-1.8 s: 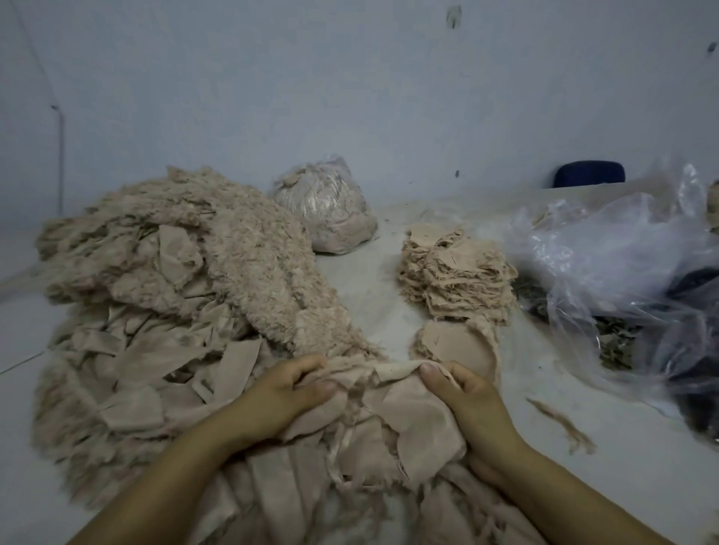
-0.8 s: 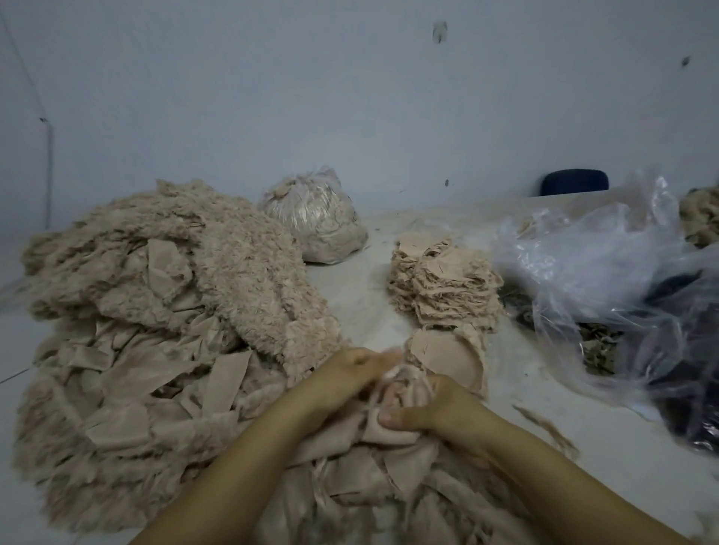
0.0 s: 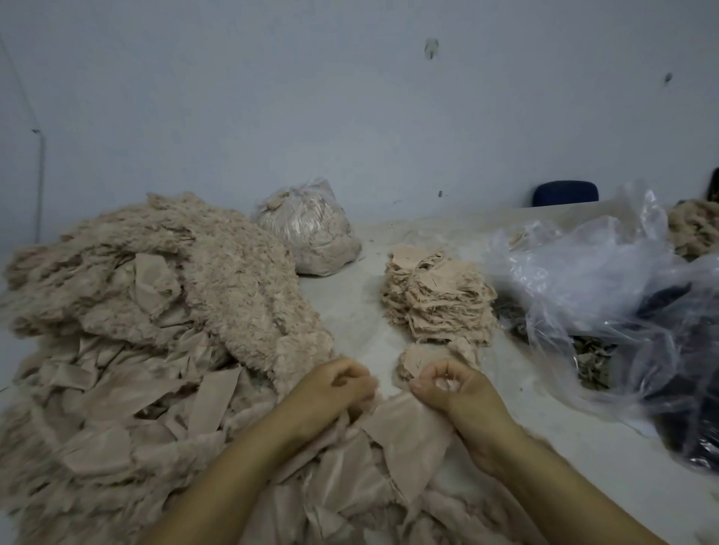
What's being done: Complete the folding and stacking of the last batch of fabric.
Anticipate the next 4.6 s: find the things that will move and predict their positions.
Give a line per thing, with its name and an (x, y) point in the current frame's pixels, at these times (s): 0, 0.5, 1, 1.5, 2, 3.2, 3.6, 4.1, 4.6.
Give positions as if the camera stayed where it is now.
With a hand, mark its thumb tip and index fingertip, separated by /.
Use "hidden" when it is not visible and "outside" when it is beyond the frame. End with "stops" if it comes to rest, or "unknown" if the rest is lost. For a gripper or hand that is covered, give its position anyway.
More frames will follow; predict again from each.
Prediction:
large pre-cut beige furry fabric sheet: (331, 483) (323, 491) (361, 474) (361, 474) (361, 474) (312, 507) (349, 494) stops
small beige fabric piece: (407, 438) (428, 406) (415, 403) (422, 423) (436, 346) hidden (457, 366) stops
small beige fabric piece: hidden hidden hidden hidden hidden (414, 392) (400, 418) (387, 378) (384, 382)
left hand: (373, 388)/(376, 381) (351, 437)/(355, 441) (384, 382)/(382, 408) (411, 394)/(396, 359) (406, 330)/(412, 337) (355, 454)/(338, 466) (408, 392)/(408, 387) (391, 348)/(398, 364) (384, 335)/(372, 342)
right hand: (404, 385)/(418, 386) (417, 351)/(416, 363) (425, 345)/(432, 371) (395, 362)/(395, 395) (454, 334)/(461, 338) (445, 350)/(438, 357) (410, 359)/(396, 375) (404, 410)/(398, 417) (406, 395)/(419, 410)

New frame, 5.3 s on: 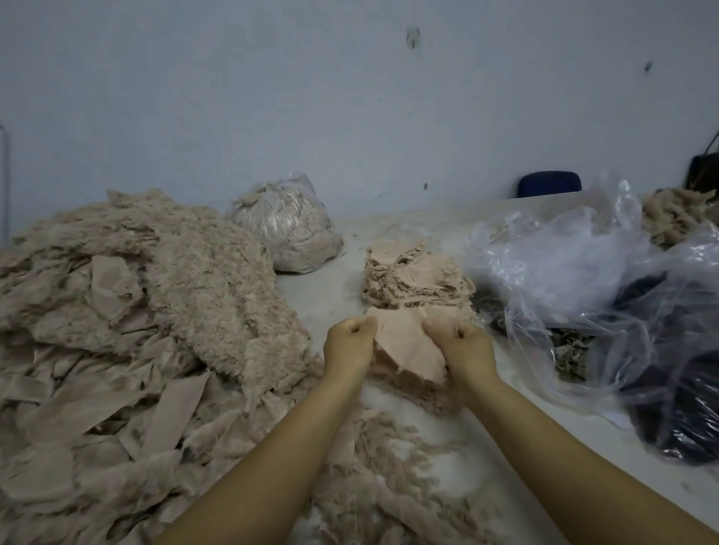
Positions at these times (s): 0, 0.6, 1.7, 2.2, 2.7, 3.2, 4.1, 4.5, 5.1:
large pre-cut beige furry fabric sheet: (354, 472) (354, 472) (278, 500) (256, 514) (262, 490) (296, 474) (325, 416) stops
small beige fabric piece: (407, 343) (409, 360) (418, 358) (418, 358) (418, 358) (418, 358) (418, 358) hidden hidden
small beige fabric piece: hidden hidden hidden (316, 456) (349, 422) (370, 423) (366, 373) (396, 358) (387, 357)
left hand: (373, 317)/(376, 338) (369, 356)/(355, 360) (293, 396)/(288, 405) (305, 413)/(317, 417) (292, 373)/(290, 396) (340, 357)/(341, 377) (361, 347)/(355, 342) (399, 364)/(395, 373) (376, 345)/(381, 338)
right hand: (424, 320)/(432, 335) (418, 348)/(463, 338) (417, 417)/(433, 430) (390, 401)/(421, 452) (365, 387)/(347, 397) (366, 384)/(354, 412) (391, 397)/(378, 374) (397, 340)/(392, 342) (404, 337)/(400, 335)

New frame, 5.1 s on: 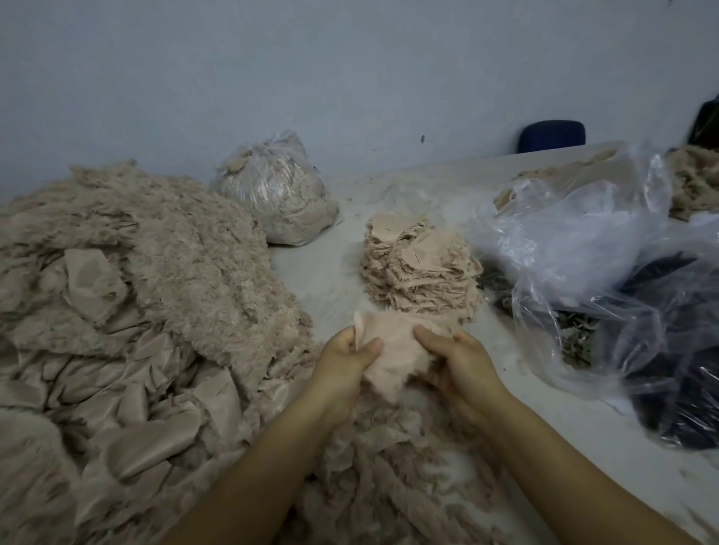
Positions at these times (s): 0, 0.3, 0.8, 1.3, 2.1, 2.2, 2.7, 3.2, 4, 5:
large pre-cut beige furry fabric sheet: (359, 472) (359, 472) (359, 472) (330, 494) (318, 490) (320, 490) (333, 483) (325, 480) (335, 469) (338, 463)
small beige fabric piece: (395, 351) (410, 351) (412, 326) (426, 342) stops
left hand: (383, 338)/(388, 329) (398, 354)/(371, 336) (375, 297)/(379, 310) (281, 515)/(331, 482) (362, 407)/(356, 395) (364, 418)/(354, 411) (344, 358)/(360, 379) (338, 368)/(324, 401) (337, 333)/(347, 342) (324, 322)/(342, 336)
right hand: (412, 330)/(407, 326) (427, 312)/(422, 316) (424, 309)/(422, 307) (389, 370)/(391, 373) (392, 374)/(369, 407) (375, 385)/(364, 392) (386, 416)/(380, 398) (412, 336)/(421, 353) (376, 403)/(384, 396) (372, 370)/(367, 391)

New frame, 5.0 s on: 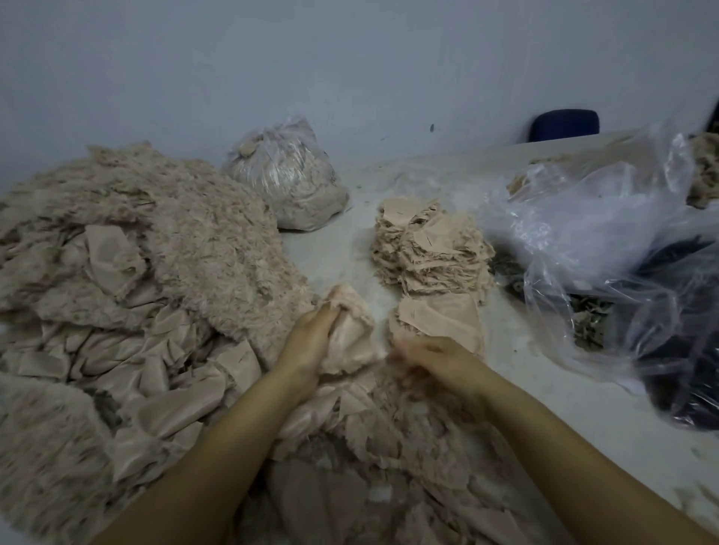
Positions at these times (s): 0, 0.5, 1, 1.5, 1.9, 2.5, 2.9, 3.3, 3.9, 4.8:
large pre-cut beige furry fabric sheet: (354, 433) (342, 432) (362, 426) (362, 426) (362, 426) (352, 465) (340, 463) (310, 448) (340, 433) (364, 423)
small beige fabric piece: (351, 335) (401, 357) (393, 338) (397, 343) (415, 339) (441, 318) stops
small beige fabric piece: hidden hidden hidden hidden hidden hidden hidden (362, 424) (398, 355) (379, 328)
left hand: (338, 301)/(355, 314) (294, 314)/(302, 315) (398, 315)/(397, 303) (393, 301)/(399, 305) (407, 340)/(405, 343) (298, 477)/(330, 452) (333, 457)/(337, 437) (349, 396)/(354, 403) (384, 335)/(387, 360) (355, 290)/(363, 302)
right hand: (387, 345)/(380, 368) (399, 342)/(408, 347) (408, 303)/(404, 299) (412, 306)/(402, 315) (431, 301)/(441, 325) (393, 356)/(395, 362) (380, 427)/(379, 428) (374, 386)/(372, 412) (410, 320)/(409, 361) (412, 352)/(416, 375)

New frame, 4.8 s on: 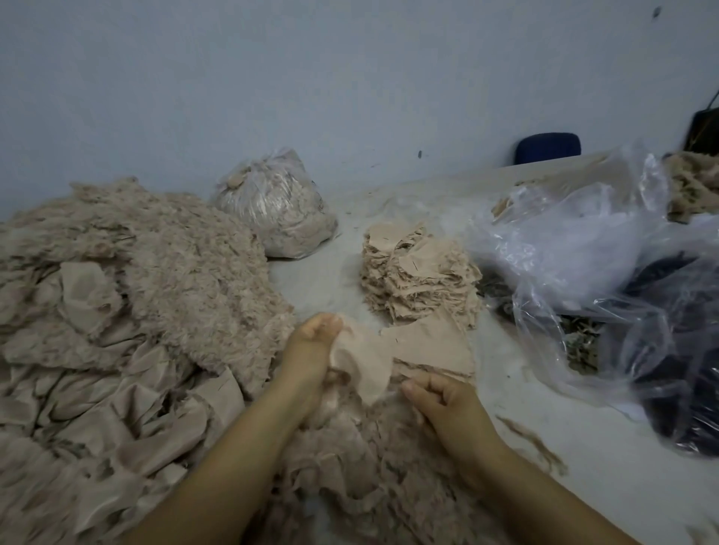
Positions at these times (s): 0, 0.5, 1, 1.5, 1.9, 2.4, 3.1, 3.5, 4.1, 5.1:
large pre-cut beige furry fabric sheet: (348, 466) (348, 466) (328, 469) (322, 486) (310, 472) (314, 506) (316, 502) (319, 511) (350, 491) (350, 491)
small beige fabric piece: (362, 360) (417, 327) (419, 351) (419, 351) (419, 351) (419, 351) (419, 351) (419, 351) hidden hidden
small beige fabric piece: hidden hidden hidden hidden hidden hidden (343, 410) (344, 416) (382, 395) (394, 401)
left hand: (338, 319)/(347, 332) (398, 298)/(399, 314) (306, 485)/(323, 449) (370, 384)/(366, 391) (331, 391)/(305, 428) (337, 450)/(313, 501) (337, 390)/(312, 404) (353, 360)/(336, 370) (382, 331)/(361, 354) (389, 340)/(375, 365)
right hand: (399, 383)/(403, 408) (440, 301)/(433, 305) (353, 403)/(361, 401) (373, 433)/(393, 411) (411, 381)/(407, 391) (446, 483)/(421, 507) (362, 383)/(369, 401) (353, 372)/(363, 399) (389, 327)/(395, 356) (376, 343)/(379, 362)

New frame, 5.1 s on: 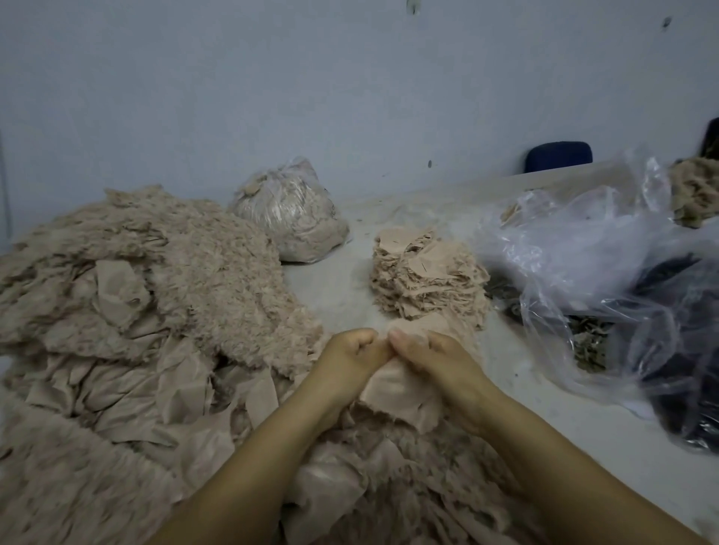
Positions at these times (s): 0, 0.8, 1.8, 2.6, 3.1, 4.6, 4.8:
large pre-cut beige furry fabric sheet: (359, 472) (359, 472) (365, 457) (349, 471) (349, 470) (361, 488) (358, 492)
small beige fabric piece: (402, 388) (421, 339) stops
left hand: (397, 334)/(384, 357) (397, 311)/(398, 323) (368, 432)/(376, 404) (358, 370)/(332, 396) (331, 344)/(330, 366) (377, 401)/(367, 418) (390, 371)/(381, 408)
right hand: (386, 334)/(389, 354) (425, 316)/(408, 320) (359, 418)/(366, 396) (423, 338)/(422, 352) (411, 340)/(408, 358) (458, 322)/(437, 327) (444, 313)/(426, 312)

